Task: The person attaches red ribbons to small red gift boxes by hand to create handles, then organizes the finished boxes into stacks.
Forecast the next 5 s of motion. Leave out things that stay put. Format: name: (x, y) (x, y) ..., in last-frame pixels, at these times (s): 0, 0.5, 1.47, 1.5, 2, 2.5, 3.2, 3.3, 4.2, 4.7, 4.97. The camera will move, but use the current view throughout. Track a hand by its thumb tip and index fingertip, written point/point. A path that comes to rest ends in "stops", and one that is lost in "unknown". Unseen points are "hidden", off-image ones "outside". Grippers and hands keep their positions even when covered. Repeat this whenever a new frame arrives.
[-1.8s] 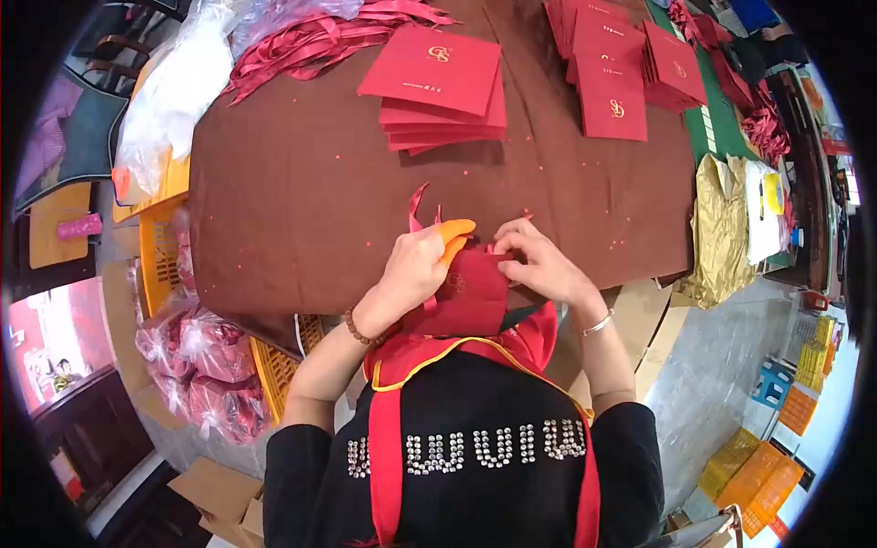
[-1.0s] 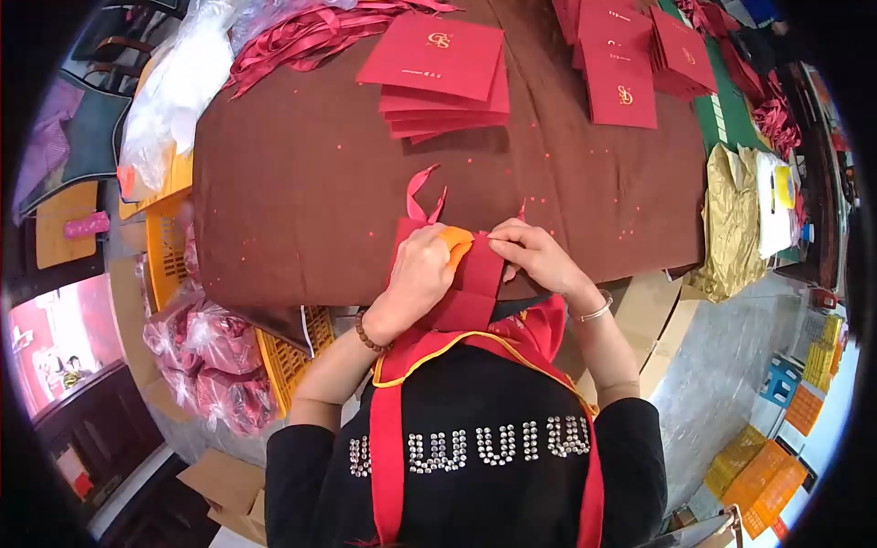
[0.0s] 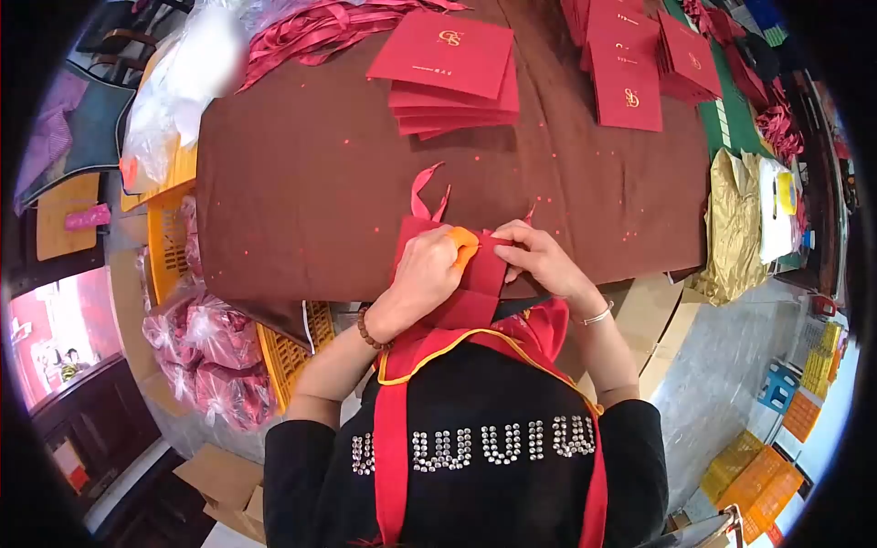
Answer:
red paper gift bag: (466, 279) (479, 288) (467, 280) (470, 279) (466, 276) (455, 285) (425, 285) (423, 286) (417, 282) stops
red satin ribbon: (418, 199) (418, 200) (421, 200) (423, 199) (414, 207) (409, 250) (402, 314) (401, 314) (409, 291) (420, 271) (433, 199)
left hand: (467, 249)/(468, 243) (479, 252)/(487, 236) (480, 256)/(485, 240) (480, 257)/(485, 241) (467, 258)/(471, 222) (460, 237)/(473, 221) (443, 249)/(433, 250) (445, 251)/(435, 253) (415, 187)/(422, 192) (439, 185)/(436, 184) (416, 159)/(412, 156)
right hand: (496, 251)/(487, 245) (496, 257)/(487, 245) (490, 258)/(488, 252) (490, 258)/(488, 252) (486, 264)/(482, 254) (479, 273)/(475, 262) (463, 269)/(463, 253) (461, 269)/(462, 256) (458, 274)/(456, 256) (452, 281)/(450, 244) (451, 282)/(450, 237)

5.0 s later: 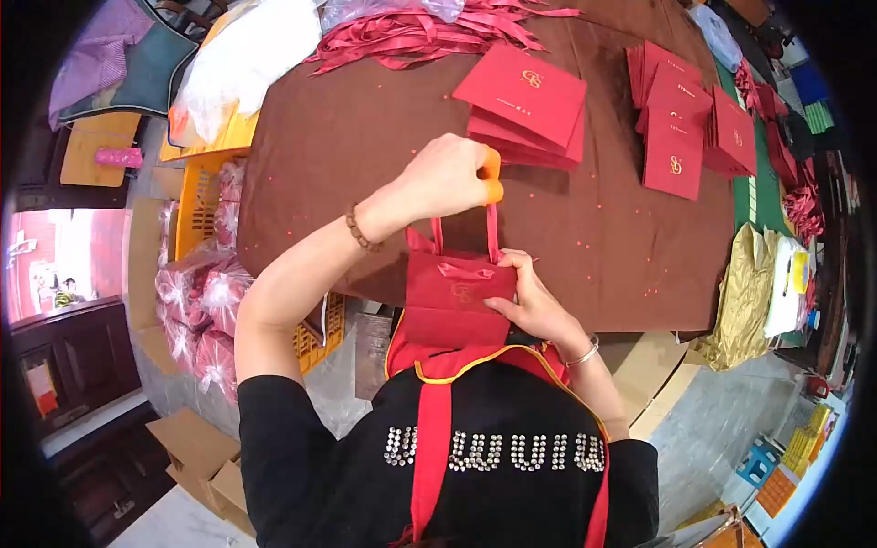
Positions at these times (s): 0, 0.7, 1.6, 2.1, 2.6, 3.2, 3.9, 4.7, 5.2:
red paper gift bag: (459, 299) (495, 245) (313, 143) (307, 108) stops
red satin ribbon: (491, 226) (523, 198) (313, 106) (311, 76) stops
red paper gift bag: (522, 93) (522, 93) (522, 93) (522, 93) (522, 93) (516, 77) (510, 241) (484, 279) (476, 288)
red satin ribbon: hidden hidden hidden hidden hidden hidden hidden (398, 129) (333, 161)
left hand: (489, 187)/(483, 183) (420, 227)/(416, 188) (358, 161)/(343, 134) (351, 141)/(338, 99) (479, 99)/(462, 75) (463, 92)/(458, 75) (426, 73)/(422, 60) (380, 160)/(374, 160) (414, 123)/(403, 110)
right hand: (489, 305)/(498, 264) (526, 264)/(559, 222) (526, 245)/(525, 234) (570, 198)/(572, 190) (596, 121)/(597, 109) (574, 105)/(591, 93) (545, 238)/(554, 207) (498, 258)/(504, 236) (480, 266)/(490, 245)

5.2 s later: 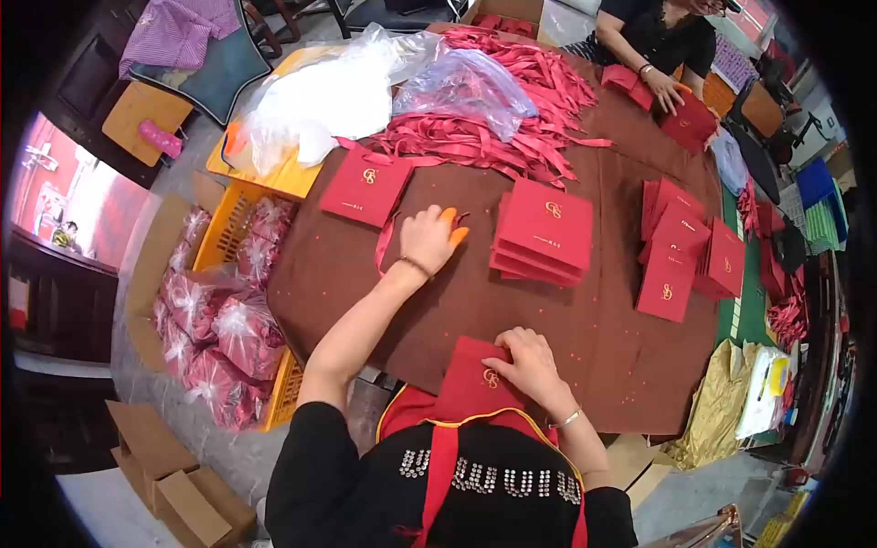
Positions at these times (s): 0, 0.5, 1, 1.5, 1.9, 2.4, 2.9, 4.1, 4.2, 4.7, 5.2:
red paper gift bag: (482, 379) (494, 384) (496, 387) (496, 387) (495, 391) (494, 390) (491, 388) (490, 385) (491, 386) (501, 380) (508, 392)
red satin ribbon: (384, 244) (377, 268) (388, 320) (387, 321) (399, 327) (396, 319) (395, 311) (406, 317) (421, 337) (435, 334) (435, 328)
left hand: (460, 230)/(453, 216) (447, 308)/(451, 298) (484, 357)/(488, 349) (481, 360)/(487, 351) (489, 368)/(495, 357) (501, 369)/(502, 348) (488, 356)/(490, 350) (476, 350)/(473, 351) (471, 348)/(481, 349) (473, 200)/(474, 185) (368, 313)/(370, 302)
right hand: (490, 363)/(501, 347) (511, 354)/(510, 348) (510, 357)/(506, 356) (508, 359)/(503, 349) (510, 361)/(504, 349) (508, 365)/(494, 359) (502, 368)/(494, 360) (524, 381)/(524, 369) (524, 387)/(525, 371) (532, 377)/(533, 371) (537, 379)/(540, 372)

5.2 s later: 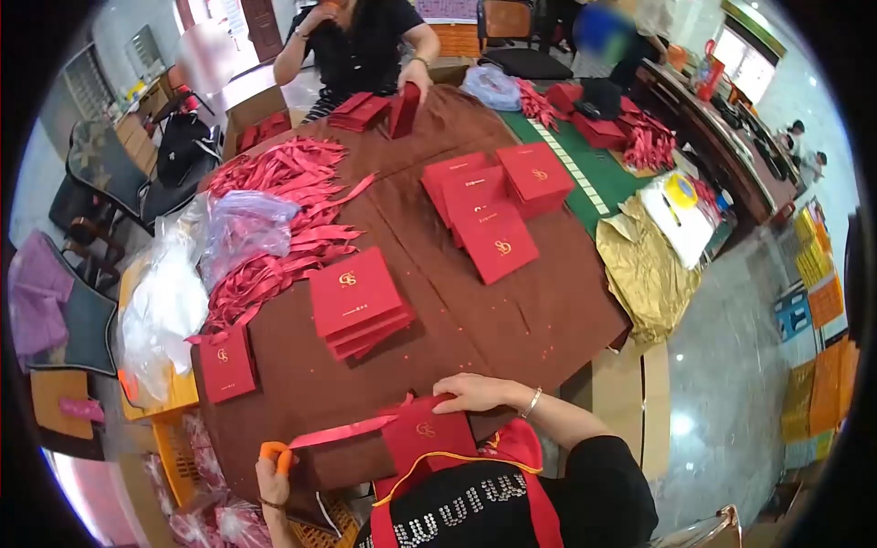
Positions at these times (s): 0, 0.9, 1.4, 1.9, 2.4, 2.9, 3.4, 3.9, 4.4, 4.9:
red paper gift bag: (429, 436) (426, 436) (398, 430) (399, 438) (397, 446) (400, 450) (405, 447) stops
red satin ribbon: (343, 432) (324, 424) (293, 426) (318, 456) (375, 413) (340, 462) (342, 458) (351, 460) (358, 458) (358, 454)
left hand: (291, 455)/(285, 448) (247, 449)/(230, 420) (228, 440)/(228, 425) (242, 444)/(254, 430) (363, 420)/(360, 415) (377, 428)/(374, 420) (389, 436)/(384, 428) (399, 435)/(395, 428) (407, 439)/(403, 440) (412, 435)/(409, 427)
right hand: (437, 411)/(441, 401) (433, 414)/(432, 401) (412, 407)/(413, 400) (409, 412)/(412, 409) (411, 422)/(409, 411) (414, 422)/(413, 416) (419, 426)/(414, 418) (419, 428)/(417, 421) stops

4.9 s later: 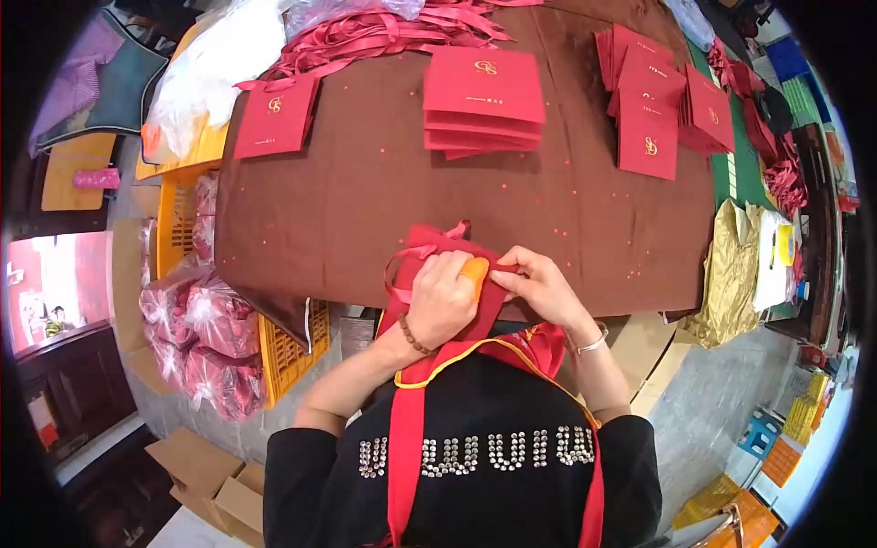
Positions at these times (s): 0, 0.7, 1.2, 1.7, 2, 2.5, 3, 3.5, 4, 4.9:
red paper gift bag: (275, 116) (275, 116) (275, 116) (275, 116) (275, 116) (275, 116) (275, 116) (275, 116) (275, 116) (270, 152)
red satin ribbon: (277, 84) (277, 84) (277, 84) (277, 84) (277, 84) (277, 84) (277, 84) (277, 84) (277, 84) (273, 110)
red paper gift bag: (463, 290) (437, 298) (442, 299) (445, 294) (445, 296) (445, 296) (439, 301) (449, 287) (469, 227) (450, 233)
red satin ribbon: (392, 274) (417, 305) (425, 325) (424, 325) (426, 323) (430, 318) (451, 220) (458, 229) (458, 153) (411, 173)
left hand: (474, 282)/(477, 269) (453, 258)/(451, 257) (457, 264)/(458, 269) (459, 259)/(463, 262) (460, 259)/(461, 259) (455, 227)/(452, 230) (440, 166)/(443, 173) (377, 105)/(390, 76) (432, 221)/(421, 177) (264, 162)/(222, 142)
right hand: (495, 273)/(493, 272) (480, 278)/(472, 265) (467, 291)/(476, 268) (468, 279)/(476, 266) (469, 276)/(473, 265) (469, 280)/(475, 271) (467, 289)/(469, 275) (485, 271)/(488, 254) (546, 182)/(544, 165) (479, 192)/(474, 183)

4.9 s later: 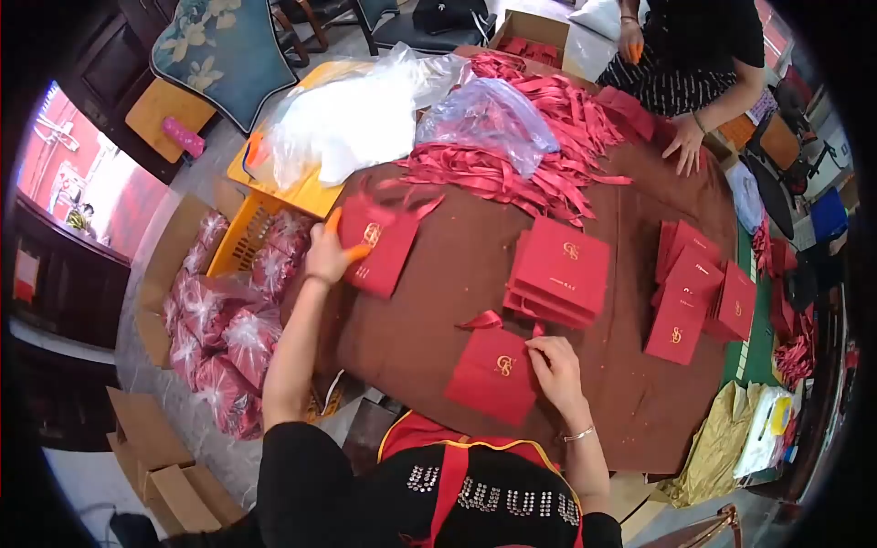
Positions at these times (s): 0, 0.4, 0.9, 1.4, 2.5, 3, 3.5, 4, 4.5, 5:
red paper gift bag: (375, 247) (355, 275) (436, 235) (436, 235) (436, 235) (436, 235) (436, 235) (436, 235) (436, 235) hidden
red satin ribbon: (386, 205) (367, 234) (424, 215) (424, 215) (424, 215) (424, 215) (424, 215) (424, 215) hidden hidden
translucent bluish plastic bag: (488, 121) (488, 121) (501, 117) (507, 76) (488, 59) stops
bundle of red ribbons: (491, 126) (491, 126) (491, 126) (507, 105) (525, 124) (537, 129) (561, 91) (457, 26) (482, 207) (482, 207)
left hand: (366, 251)/(335, 212) (349, 255)/(334, 225) (497, 135)/(508, 125) (482, 37)/(500, 32) (474, 57)/(470, 48) (497, 126)/(510, 97) (557, 53)/(552, 46) outside (520, 183)/(545, 175) (512, 174)/(515, 140)
right hand: (533, 354)/(532, 347) (515, 345)/(516, 338) (515, 346)/(516, 338) (515, 346)/(516, 337) (515, 346)/(515, 337) (518, 343)/(519, 335) (521, 345)/(521, 338) (520, 348)/(520, 340) (520, 345)/(520, 337) (533, 367)/(537, 346)

